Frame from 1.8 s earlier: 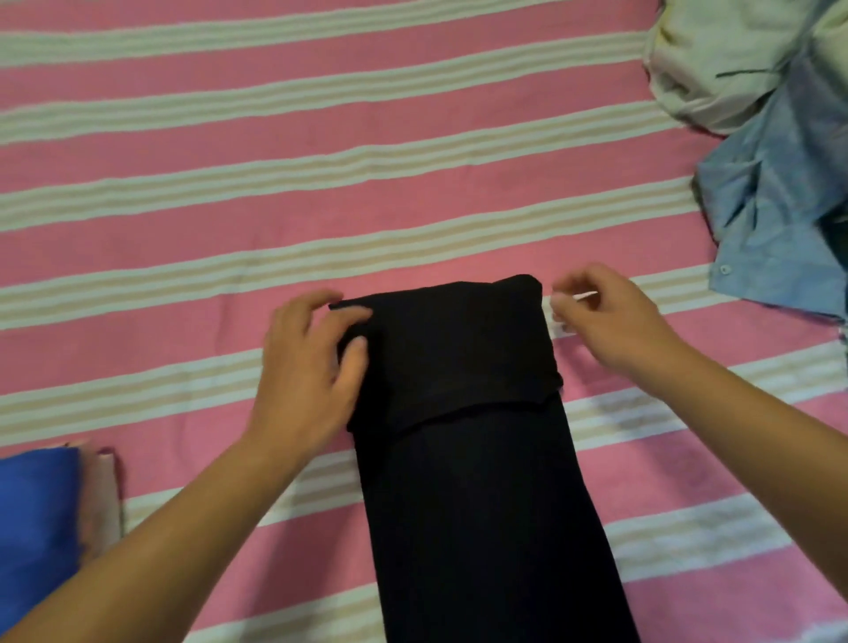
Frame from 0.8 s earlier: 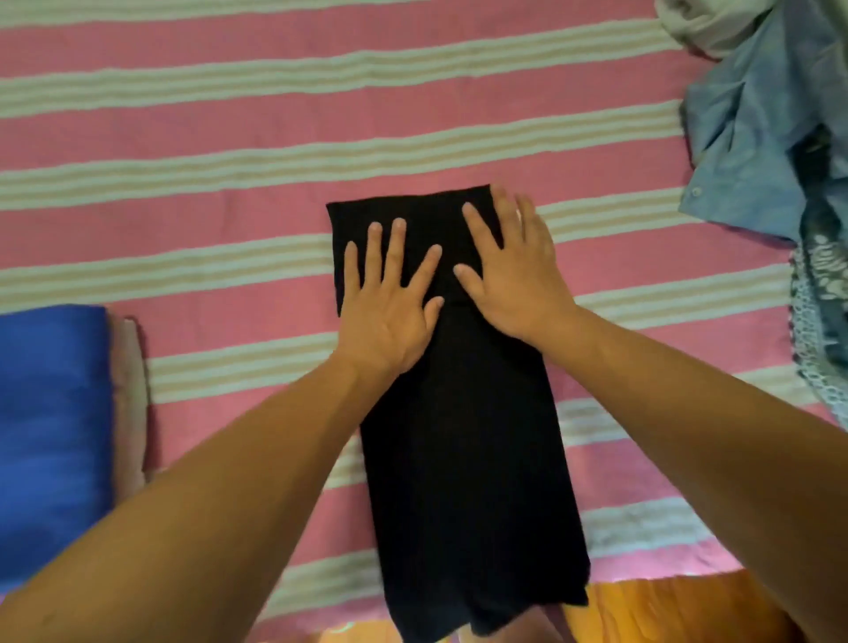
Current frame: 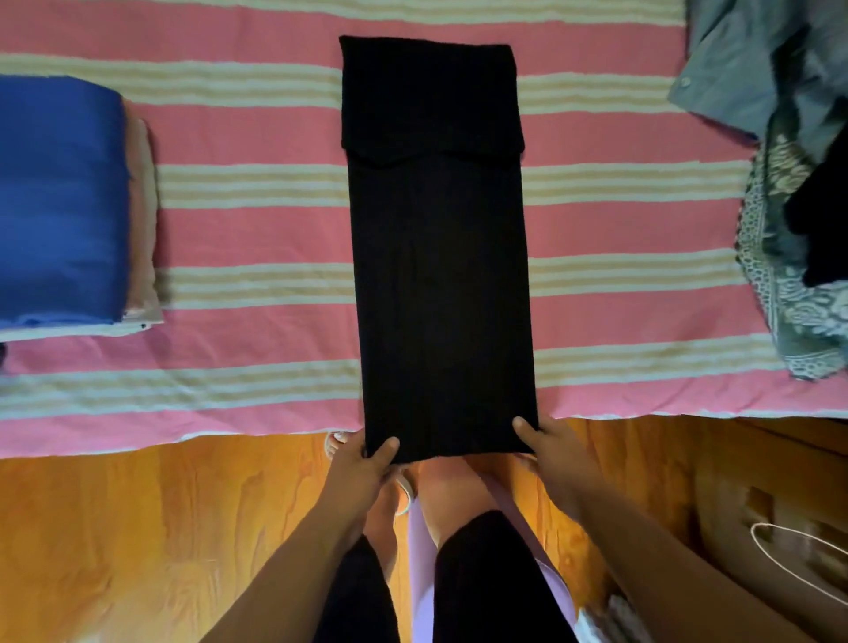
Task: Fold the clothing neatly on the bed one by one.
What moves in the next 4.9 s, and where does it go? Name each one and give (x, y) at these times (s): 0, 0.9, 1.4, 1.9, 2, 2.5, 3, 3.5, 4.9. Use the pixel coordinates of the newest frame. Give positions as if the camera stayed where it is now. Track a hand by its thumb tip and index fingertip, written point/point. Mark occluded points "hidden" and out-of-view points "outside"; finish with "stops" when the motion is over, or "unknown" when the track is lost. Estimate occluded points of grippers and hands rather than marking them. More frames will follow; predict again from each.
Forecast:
plain black garment: (441, 239) (440, 199) (439, 198) (437, 186) (437, 192) (440, 244) (442, 246) (445, 252) (439, 247)
left hand: (393, 441)/(399, 429) (354, 304)/(347, 312) (368, 273)/(373, 270) (356, 245)/(352, 257) (367, 289)/(356, 294) (363, 334)/(351, 329) (346, 162)/(351, 183) (378, 127)/(345, 110) (393, 271)/(389, 251)
right hand: (516, 421)/(507, 413) (529, 301)/(530, 296) (461, 251)/(468, 234) (505, 241)/(522, 242) (510, 286)/(522, 282) (528, 332)/(532, 330) (518, 165)/(518, 183) (503, 140)/(519, 122) (462, 258)/(464, 251)

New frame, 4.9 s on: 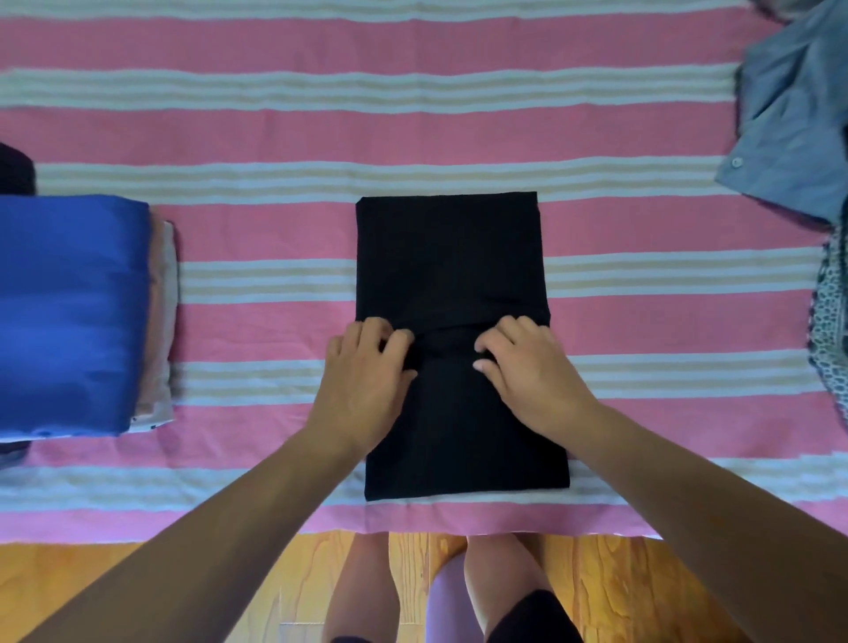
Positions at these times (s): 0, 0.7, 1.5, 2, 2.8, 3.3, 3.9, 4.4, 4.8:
plain black garment: (454, 345) (455, 336) (457, 257) (458, 266) (233, 412) (20, 314) (71, 310) (36, 317) (51, 287)
left hand: (405, 372)/(401, 350) (390, 487)/(424, 418) (362, 231)/(353, 209) (436, 233)/(411, 189) (105, 488)/(112, 444) outside (4, 315)/outside (12, 352)/outside (673, 384)/(635, 267)
right hand: (479, 358)/(482, 348) (533, 454)/(494, 395) (540, 217)/(535, 218) (485, 237)/(512, 194) (231, 365)/(237, 349) (42, 266)/(53, 202) (40, 304)/(120, 298) (69, 318)/(114, 282) outside

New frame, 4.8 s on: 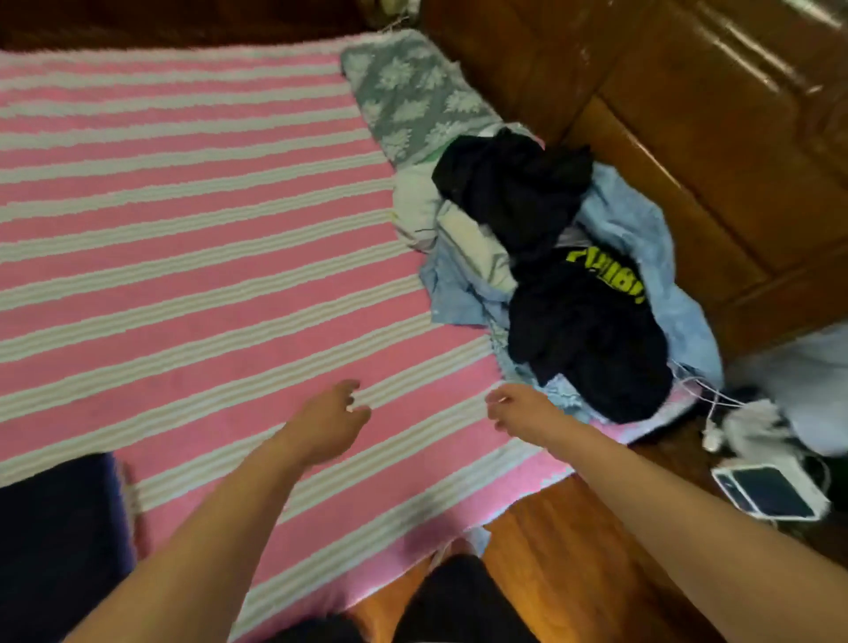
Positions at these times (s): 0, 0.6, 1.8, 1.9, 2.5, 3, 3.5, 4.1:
black T-shirt with yellow PROHIBIT print: (590, 318) (590, 318) (427, 234) (378, 221) (49, 419) (113, 354) (257, 223) (320, 420)
left hand: (365, 406)/(359, 382) (522, 343)/(524, 340) outside unknown
right hand: (495, 414)/(488, 415) (615, 339)/(606, 341) outside outside unknown

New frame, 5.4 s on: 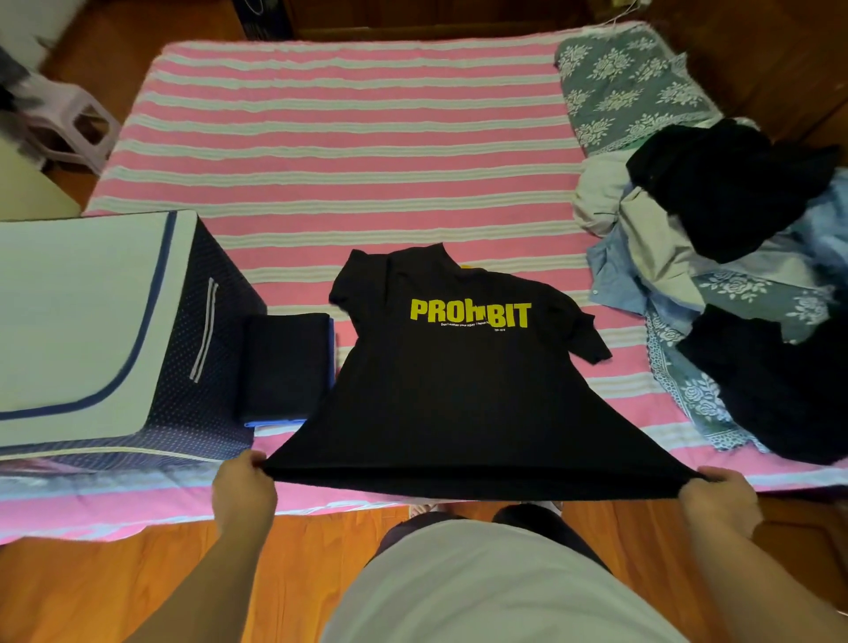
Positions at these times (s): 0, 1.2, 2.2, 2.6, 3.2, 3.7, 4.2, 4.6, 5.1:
black T-shirt with yellow PROHIBIT print: (470, 371) outside (477, 339) (472, 347) (475, 345) (479, 328) (484, 317) (497, 300) (482, 326)
left hand: (249, 479)/(262, 460) outside (368, 455)/(364, 453) (354, 483)/(343, 485) (442, 350)/(442, 341) (492, 294)/(492, 269) (490, 296)/(490, 271) (502, 249)/(505, 256) (505, 267)/(514, 260)
right hand: (684, 483)/(691, 471) outside (608, 429)/(606, 433) (616, 473)/(617, 479) (609, 343)/(609, 344) (573, 241)/(578, 235) (616, 243)/(623, 243) (529, 265)/(530, 260) (545, 302)/(534, 279)

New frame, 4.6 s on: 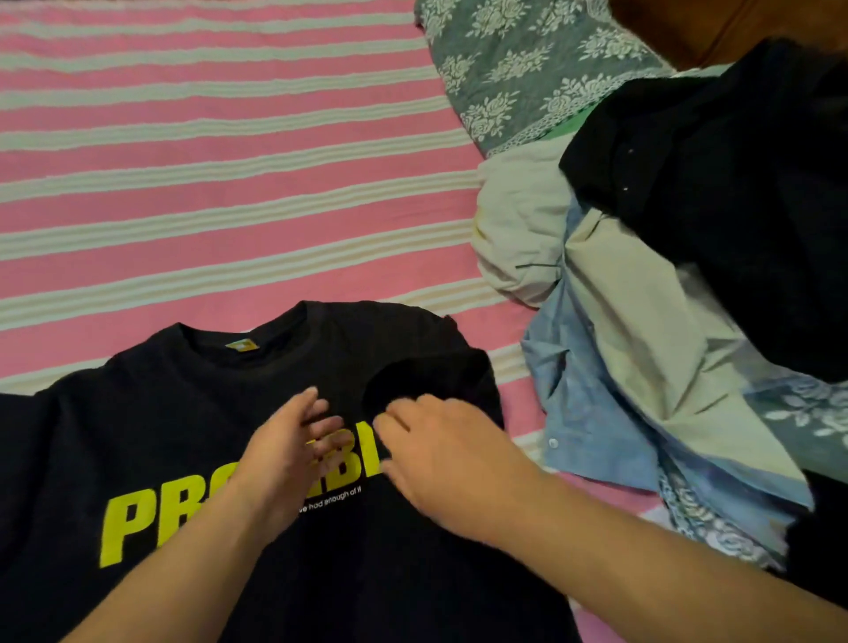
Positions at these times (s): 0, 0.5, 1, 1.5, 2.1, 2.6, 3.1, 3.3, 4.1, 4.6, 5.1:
black T-shirt with yellow PROHIBIT print: (305, 583) (301, 606) (317, 594) (405, 547) (366, 548) (405, 550) (314, 636) (297, 635) (303, 625) outside outside
left hand: (325, 393)/(341, 401) (354, 414)/(371, 393) (412, 321)/(407, 325) (577, 279)/(581, 294) (409, 314)/(404, 304) (554, 334)/(553, 323) (330, 421)/(352, 397) (331, 417)/(326, 414) outside outside outside
right hand: (383, 453)/(388, 431) (449, 493)/(418, 439) (526, 457)/(539, 462) (602, 423)/(613, 429) (581, 428)/(591, 441) (586, 431)/(593, 441) (429, 547)/(434, 516) (457, 532)/(455, 498) (292, 514)/(275, 462) (128, 533)/(145, 478) outside

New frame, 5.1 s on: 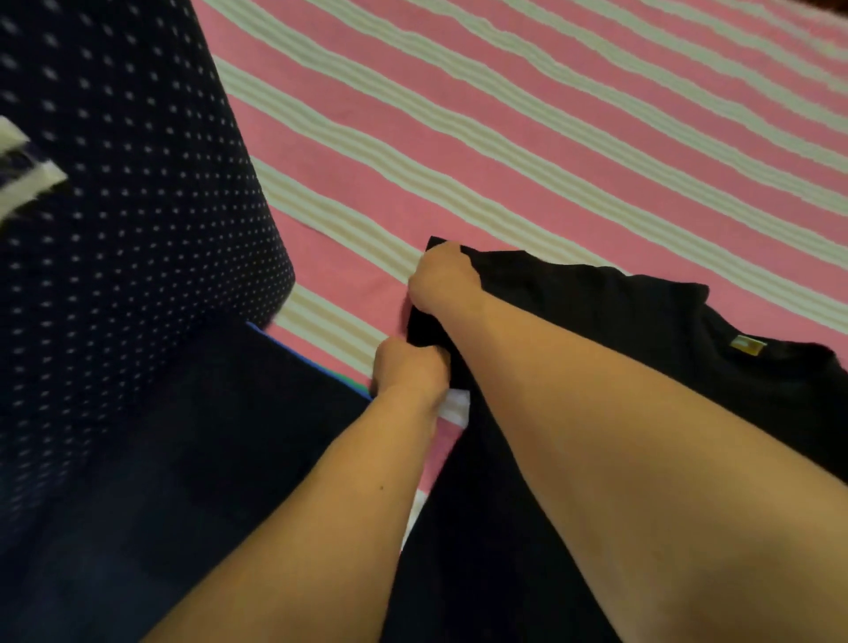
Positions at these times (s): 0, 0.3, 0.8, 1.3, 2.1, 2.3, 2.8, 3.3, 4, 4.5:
black T-shirt with yellow PROHIBIT print: (543, 583) outside outside (629, 639) outside outside outside outside outside outside
left hand: (439, 355)/(436, 353) (581, 453)/(557, 375) outside (397, 607)/(382, 590) outside outside outside outside outside outside
right hand: (424, 287)/(443, 273) (635, 286)/(603, 274) (603, 334)/(619, 300) (543, 267)/(555, 253) (692, 369)/(673, 344) (749, 438)/(722, 414) (779, 413)/(755, 406) outside outside outside

